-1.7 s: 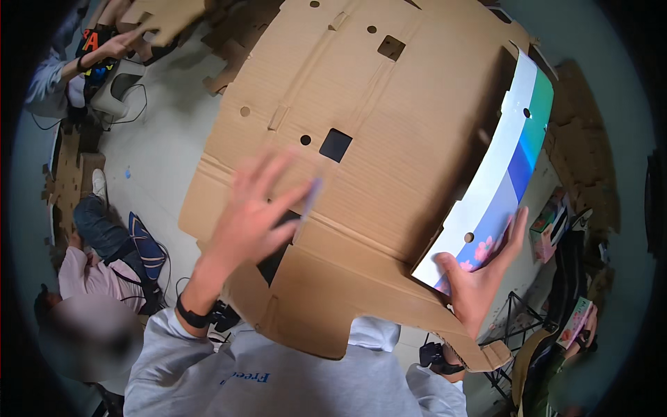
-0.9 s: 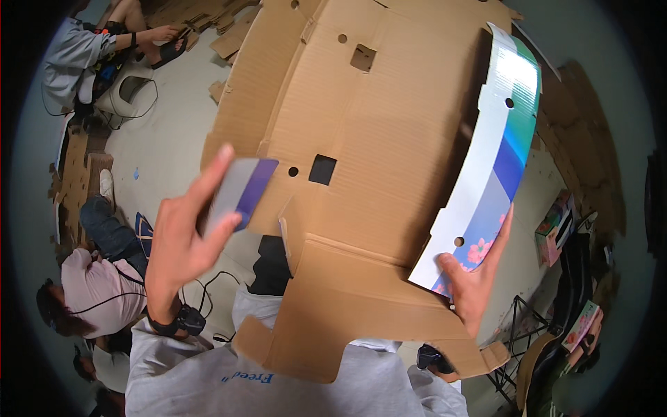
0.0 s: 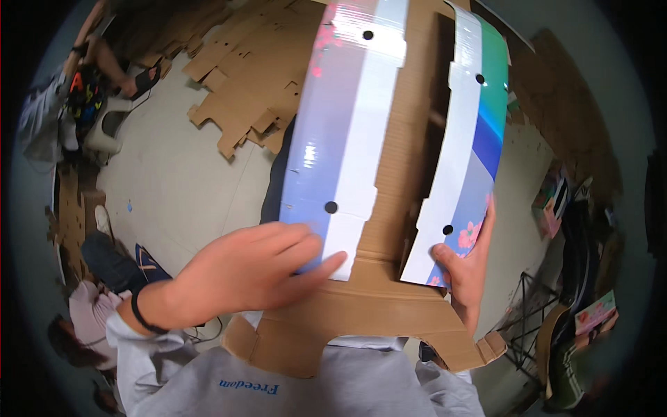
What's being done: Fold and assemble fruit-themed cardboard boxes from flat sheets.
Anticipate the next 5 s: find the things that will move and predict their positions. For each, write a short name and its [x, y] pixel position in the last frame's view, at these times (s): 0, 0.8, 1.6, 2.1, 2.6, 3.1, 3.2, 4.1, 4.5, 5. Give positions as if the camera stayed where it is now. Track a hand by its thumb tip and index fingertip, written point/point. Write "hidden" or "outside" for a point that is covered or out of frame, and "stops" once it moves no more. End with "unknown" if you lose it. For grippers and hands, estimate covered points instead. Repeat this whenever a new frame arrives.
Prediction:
peach-print cardboard box: [396, 167] [397, 159] [394, 160] [396, 158] [396, 167] [388, 172] [389, 176] [397, 196] [390, 198] [402, 180]
left hand: [295, 271]/[330, 258] [310, 246]/[271, 170] [286, 207]/[292, 179] [291, 193]/[283, 150] [286, 205]/[279, 159] [279, 200]/[271, 155] [273, 220]/[264, 172] [376, 271]/[408, 230] [384, 271]/[409, 231] [378, 264]/[380, 245]
right hand: [432, 248]/[481, 183] [502, 238]/[489, 206] [495, 238]/[484, 220] [478, 230]/[483, 216] [475, 248]/[482, 238] [459, 227]/[464, 208] [457, 249]/[453, 240] [459, 287]/[456, 295] [445, 270]/[447, 288] [407, 250]/[419, 247]

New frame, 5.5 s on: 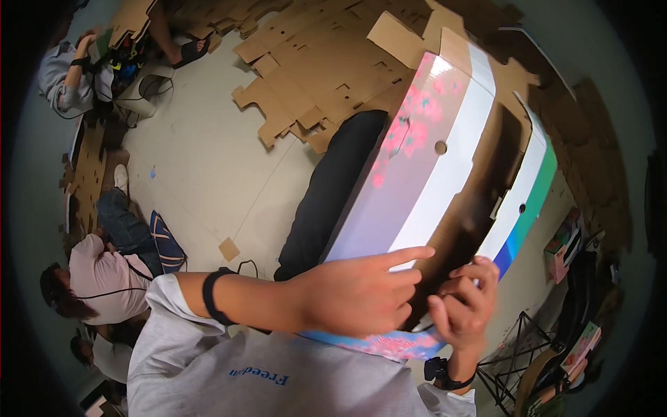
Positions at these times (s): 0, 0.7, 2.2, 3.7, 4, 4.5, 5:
peach-print cardboard box: [443, 198] [446, 217] [416, 200] [430, 227] [432, 228] [424, 222] [426, 223]
left hand: [385, 306]/[375, 306] [361, 319]/[339, 308] [363, 33]/[359, 36] [432, 66]/[441, 72] [428, 66]/[436, 67] [417, 57]/[429, 57] [420, 67]/[433, 66]
right hand: [427, 300]/[442, 303] [386, 332]/[389, 337] [550, 187]/[544, 179] [548, 159]/[536, 149] [545, 158]/[535, 151] stops

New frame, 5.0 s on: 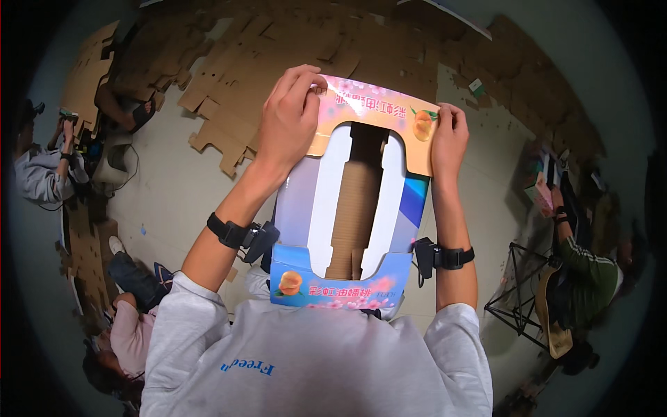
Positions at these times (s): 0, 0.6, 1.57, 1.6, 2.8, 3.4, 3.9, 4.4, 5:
peach-print cardboard box: [354, 193] [356, 191] [358, 185] [358, 186] [377, 142] [376, 134] [390, 136] [527, 160] [471, 211]
left hand: [307, 90]/[318, 83] [310, 90]/[321, 87] [304, 128]/[294, 106] [303, 137]/[292, 114] [245, 183]/[232, 118] [304, 85]/[298, 51] [293, 97]/[293, 64] [337, 218]/[336, 216] [350, 261]/[355, 257]
right hand: [442, 107]/[440, 107] [441, 133]/[435, 144] [404, 208]/[420, 176] [400, 215]/[418, 181] [418, 212]/[430, 171] [435, 130]/[440, 118] [455, 160]/[458, 138] [527, 193]/[515, 177] [472, 242]/[464, 235]

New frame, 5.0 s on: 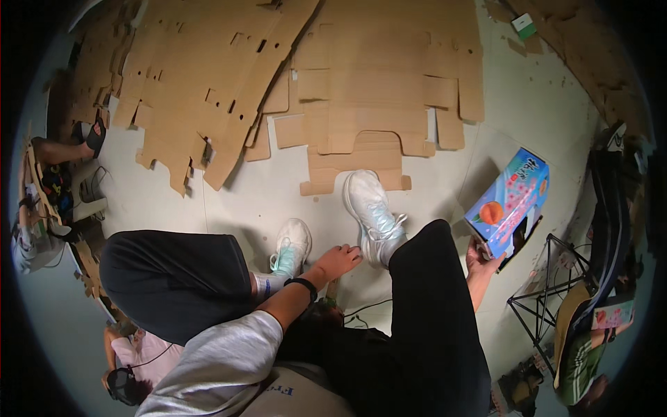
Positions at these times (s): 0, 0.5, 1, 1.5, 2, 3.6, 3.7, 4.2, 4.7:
peach-print cardboard box: [509, 203] [501, 224] [501, 218] [587, 331] stops
peach-print cardboard box: [380, 57] [380, 57] [380, 57] [380, 57] [357, 50] hidden hidden hidden hidden
left hand: [348, 265]/[355, 259] [350, 263]/[352, 260] [347, 286]/[345, 280] [301, 163]/[293, 158] [298, 131]/[300, 135] [223, 377]/[198, 324] [227, 364]/[200, 317] [227, 345]/[217, 301] [210, 347]/[183, 337]
right hand: [504, 247]/[495, 232] [504, 259]/[495, 252] [505, 257]/[496, 244] [448, 149]/[450, 148] [417, 123]/[413, 136] outside [398, 409]/[412, 403] [343, 365]/[312, 361] [352, 346]/[356, 331]

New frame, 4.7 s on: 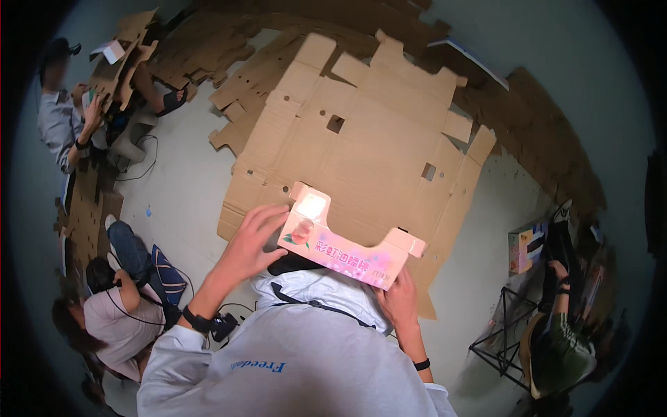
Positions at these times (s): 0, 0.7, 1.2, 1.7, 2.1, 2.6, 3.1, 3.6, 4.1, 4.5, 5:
peach-print cardboard box: [370, 172] [383, 183] [397, 191] [391, 192] [391, 190] [402, 197] [398, 184] [406, 191] [406, 188] [405, 191] [399, 191]
left hand: [280, 246]/[286, 212] [314, 259]/[335, 235] [315, 248]/[341, 232] [272, 215]/[285, 192] [272, 230]/[278, 190] [337, 264]/[352, 262] [323, 273]/[335, 246] [329, 234]/[314, 188] [332, 231]/[330, 197] [333, 211]/[329, 194] [337, 200]/[334, 181]
right hand: [374, 284]/[379, 270] [447, 278]/[474, 255] [420, 276]/[426, 280] [418, 252]/[460, 241] [411, 260]/[439, 249] [404, 255]/[427, 242] [409, 247]/[429, 226] [453, 253]/[445, 239] [434, 257]/[440, 247] [434, 256]/[436, 248] [426, 247]/[438, 238]

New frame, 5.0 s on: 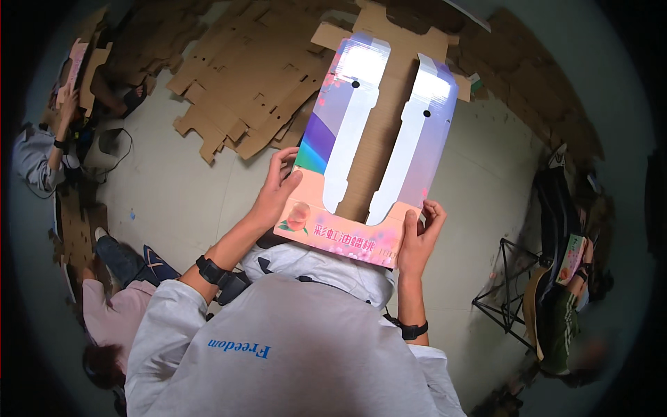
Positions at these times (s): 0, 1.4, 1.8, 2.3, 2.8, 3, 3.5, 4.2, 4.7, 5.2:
peach-print cardboard box: [373, 151] [384, 162] [388, 164] [398, 144] [421, 121] [400, 135] [399, 142] [397, 145] [392, 134] [390, 155]
left hand: [301, 172]/[297, 150] [306, 219]/[321, 207] [309, 216]/[316, 178] [400, 97]/[404, 52] [390, 96]/[380, 71] [397, 89]/[374, 75] [393, 66]/[385, 68] [261, 37]/[260, 27] [362, 31]/[368, 27] [357, 45]/[361, 49]
right hand: [409, 212]/[424, 201] [367, 204]/[369, 202] [428, 112]/[444, 102] [444, 109]/[459, 107] [473, 127]/[484, 116] [496, 130]/[493, 123] [505, 92]/[478, 77] [467, 74]/[457, 74] [461, 71]/[461, 63] [484, 107]/[473, 104]

